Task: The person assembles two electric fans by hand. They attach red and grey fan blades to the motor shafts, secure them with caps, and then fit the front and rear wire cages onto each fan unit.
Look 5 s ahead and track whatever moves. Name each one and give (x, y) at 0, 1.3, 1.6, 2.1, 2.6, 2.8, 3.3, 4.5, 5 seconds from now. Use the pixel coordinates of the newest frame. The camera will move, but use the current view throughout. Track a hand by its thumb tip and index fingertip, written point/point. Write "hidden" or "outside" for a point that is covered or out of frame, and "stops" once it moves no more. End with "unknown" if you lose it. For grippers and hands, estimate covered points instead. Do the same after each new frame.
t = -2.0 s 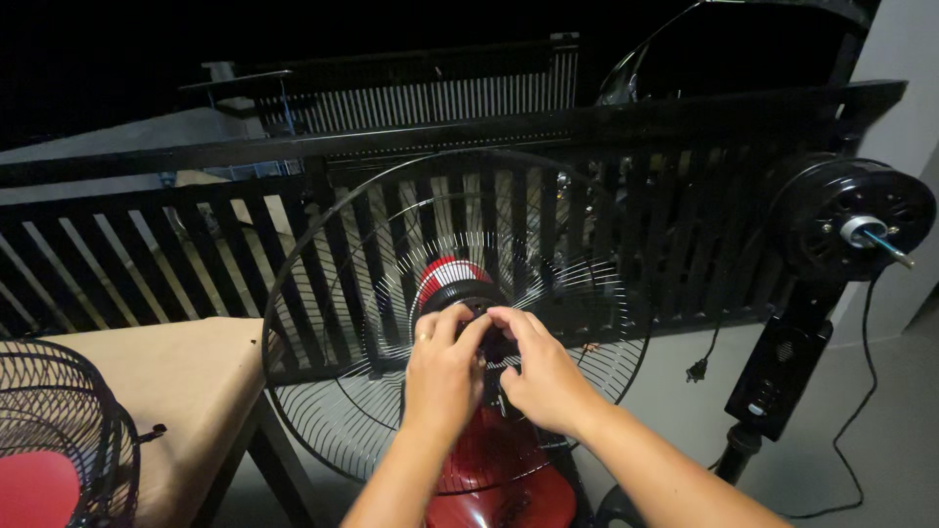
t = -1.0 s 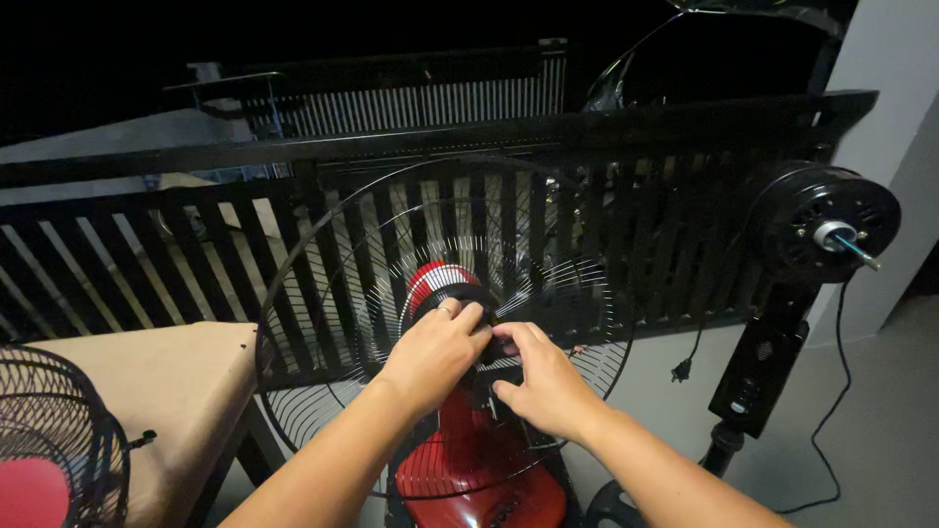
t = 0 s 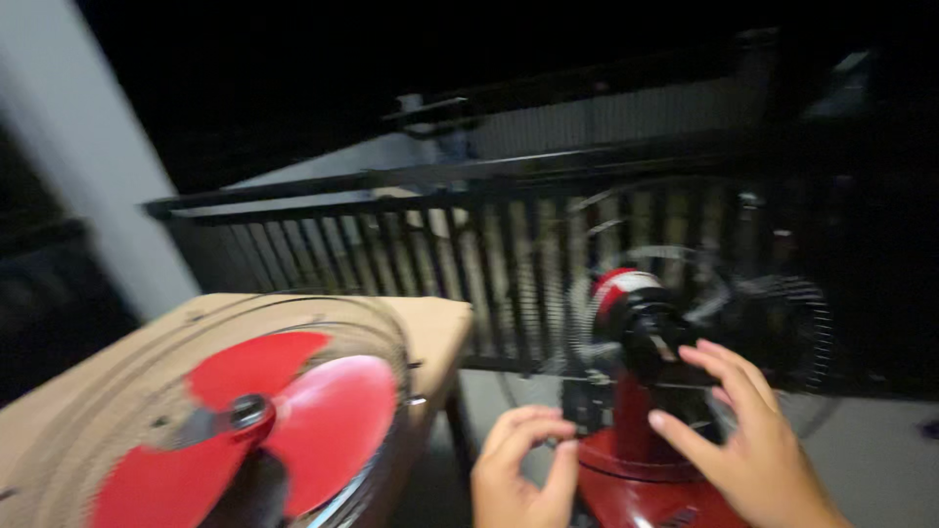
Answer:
red three-blade fan propeller: (249, 425) (285, 369) (452, 332) (736, 412) (736, 410) (742, 411) (740, 396) (708, 413) (677, 398)
black blade cap: (248, 409) (267, 364) (460, 350) (837, 458) (864, 439) (897, 457) (839, 431) (775, 391) (727, 361)
left hand: (569, 437)/(564, 422) (282, 390)/(274, 346) (468, 395)/(482, 326) (778, 463)/(790, 394) (802, 479)/(771, 367) (791, 476)/(767, 375) (755, 467)/(764, 396) (638, 357)/(657, 360) (644, 361)/(669, 367)
right hand: (656, 421)/(683, 352) outside/(560, 483) (646, 484)/(655, 416) (778, 457)/(816, 399) (840, 462)/(864, 415) (847, 461)/(847, 420) (775, 446)/(785, 396) (736, 416)/(737, 373) (693, 385)/(687, 355)

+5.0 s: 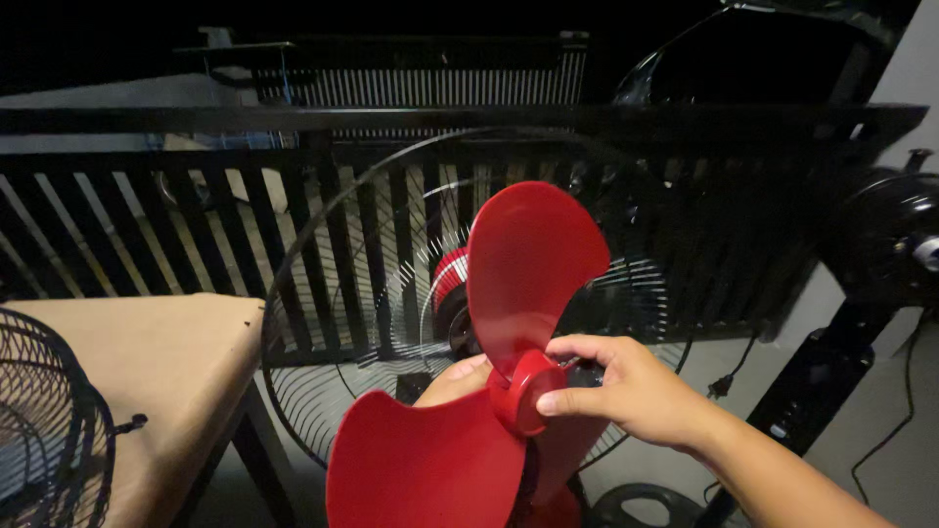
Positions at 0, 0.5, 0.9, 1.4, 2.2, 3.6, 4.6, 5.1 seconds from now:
red three-blade fan propeller: (531, 393) (523, 399) (525, 385) (533, 384) (524, 380) (515, 360) stops
left hand: (497, 367)/(524, 371) (493, 358)/(526, 366) (483, 354)/(518, 362) (483, 370)/(504, 394) (471, 378)/(480, 369) (541, 449)/(506, 403) (451, 456)/(443, 449) (489, 348)/(456, 280)
right hand: (548, 403)/(542, 359) (539, 407)/(536, 359) (541, 395)/(542, 347) (548, 402)/(550, 358) (534, 393)/(545, 364) (536, 360)/(542, 332) stops

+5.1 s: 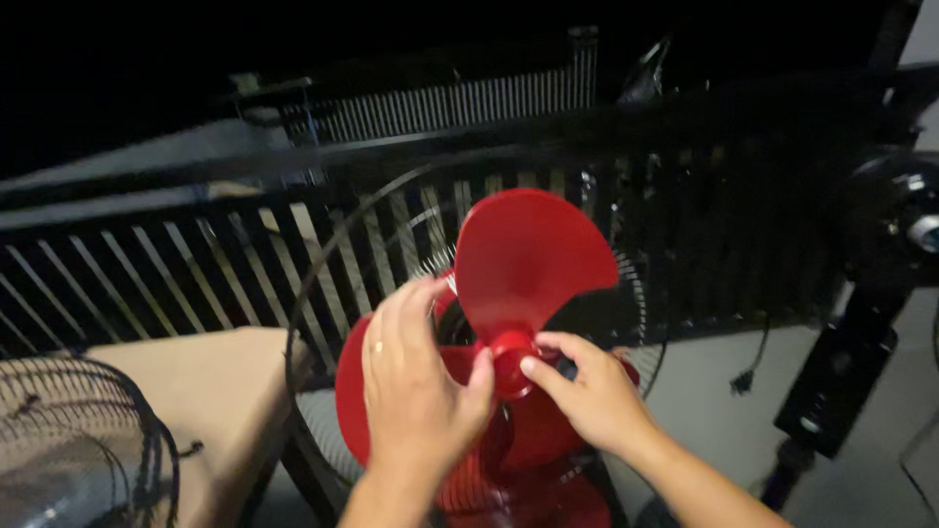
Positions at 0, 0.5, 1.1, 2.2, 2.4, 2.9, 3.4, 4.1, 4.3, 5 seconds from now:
red three-blade fan propeller: (511, 365) (510, 373) (516, 385) (534, 409) (551, 436) (562, 397) (547, 389) (537, 390) (531, 391) (535, 384)
black blade cap: hidden hidden (542, 414) (569, 427) (590, 457) (607, 416) (587, 406) (575, 403) (571, 401) (576, 395)
red fan with rear wire cage: (458, 315) (479, 321) (480, 333) (481, 317) stops
left hand: (475, 358)/(434, 299) (434, 197)/(425, 201) (435, 203)/(430, 213) (509, 393)/(534, 372) (515, 397)/(541, 380) (508, 382)/(520, 374) (506, 374)/(516, 369) (505, 372)/(525, 357) (505, 368)/(521, 353) (500, 375)/(519, 366)
right hand: (524, 365)/(533, 337) (506, 403)/(516, 342) (496, 413)/(534, 341) (540, 447)/(545, 375) (560, 478)/(567, 403) (557, 443)/(585, 363) (538, 431)/(564, 353) (537, 432)/(552, 352) (534, 433)/(538, 350) (534, 427)/(547, 345)

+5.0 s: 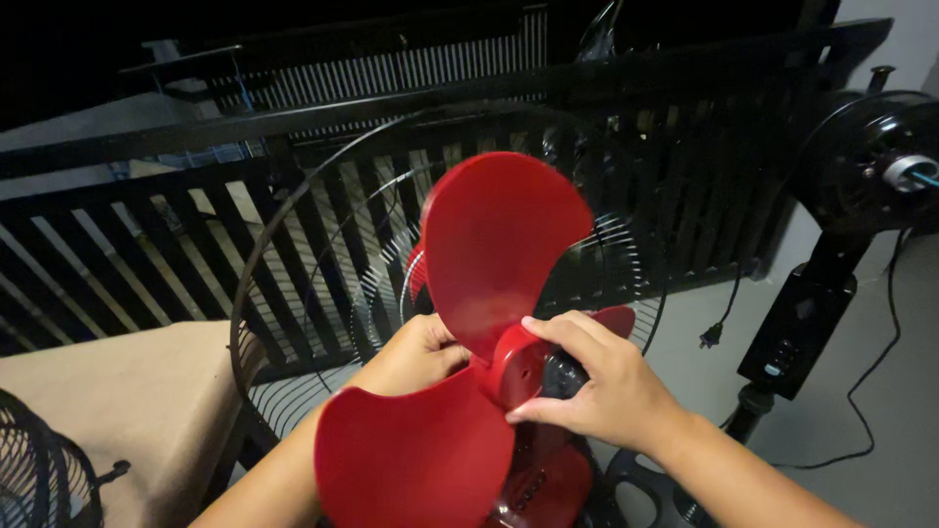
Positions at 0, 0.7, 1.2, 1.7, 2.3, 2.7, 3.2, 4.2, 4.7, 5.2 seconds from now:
red three-blade fan propeller: (516, 367) (514, 363) (512, 341) (514, 331) (524, 333) (511, 324) (506, 341) (510, 326) stops
black blade cap: (563, 375) (559, 376) (550, 356) (552, 352) (561, 350) (569, 349) (578, 347) (518, 340) stops
red fan with rear wire cage: (445, 293) (445, 293) (467, 292) (466, 276) (477, 290) (456, 290) (461, 301) stops
left hand: (473, 355)/(493, 343) (209, 235)/(130, 193) (293, 255)/(305, 240) (290, 257)/(300, 243) (338, 324)/(308, 274) (284, 407)/(257, 370) (352, 423)/(316, 371) (488, 371)/(472, 322) (506, 365)/(471, 323) (510, 380)/(473, 321)
right hand: (517, 415)/(527, 321) (515, 410)/(526, 316) (505, 382)/(527, 298) (512, 376)/(533, 294) (547, 342)/(553, 302) (536, 342)/(535, 283) (527, 363)/(565, 326) (526, 371)/(526, 336) (520, 349)/(545, 341) (515, 366)/(521, 333)

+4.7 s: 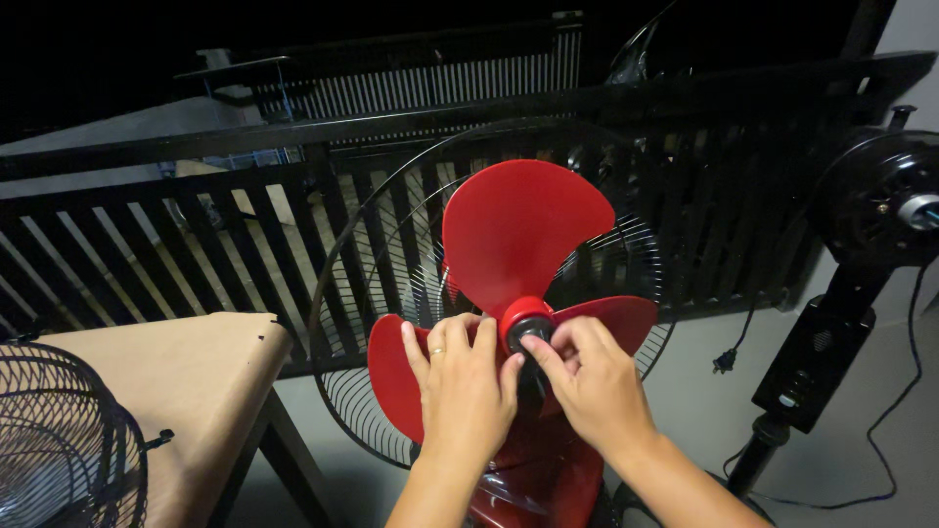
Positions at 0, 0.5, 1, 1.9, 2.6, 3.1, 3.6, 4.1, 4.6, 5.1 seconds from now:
left hand: (519, 361)/(490, 321) (522, 375)/(492, 320) (506, 376)/(491, 322) (506, 372)/(491, 320) (528, 344)/(494, 326) (530, 345)/(494, 325) (517, 337)/(494, 328) (504, 365)/(490, 320) (523, 370)/(491, 320) (507, 380)/(491, 318)
right hand: (533, 347)/(556, 342) (528, 362)/(535, 331) (524, 360)/(541, 328) (538, 366)/(542, 327) (530, 368)/(547, 326) (536, 364)/(544, 330) (531, 373)/(550, 335) (525, 361)/(546, 326) (535, 345)/(565, 369) (527, 359)/(558, 359)

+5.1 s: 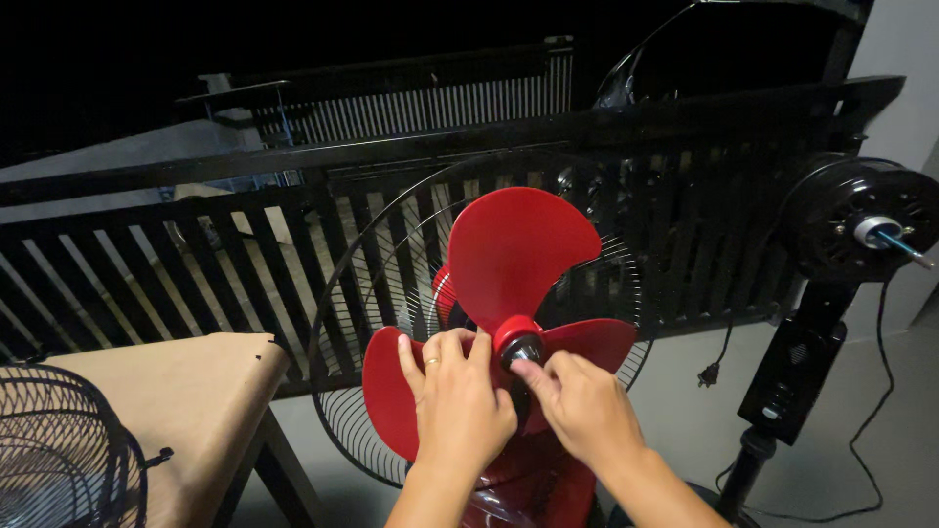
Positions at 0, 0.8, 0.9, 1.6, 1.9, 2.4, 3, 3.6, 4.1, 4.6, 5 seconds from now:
left hand: (500, 393)/(484, 333) (505, 390)/(486, 335) (502, 388)/(486, 336) (497, 388)/(485, 338) (497, 386)/(484, 334) (495, 390)/(486, 334) (491, 376)/(479, 347) (467, 371)/(478, 356) (494, 377)/(456, 333) (505, 387)/(433, 325) (508, 409)/(456, 338)
right hand: (520, 373)/(550, 373) (515, 370)/(541, 363) (515, 374)/(534, 345) (513, 381)/(547, 337) (513, 382)/(541, 335) (521, 371)/(537, 344) (511, 368)/(522, 345) (517, 373)/(523, 348) (527, 366)/(557, 320) (549, 348)/(569, 311) (539, 354)/(556, 315)

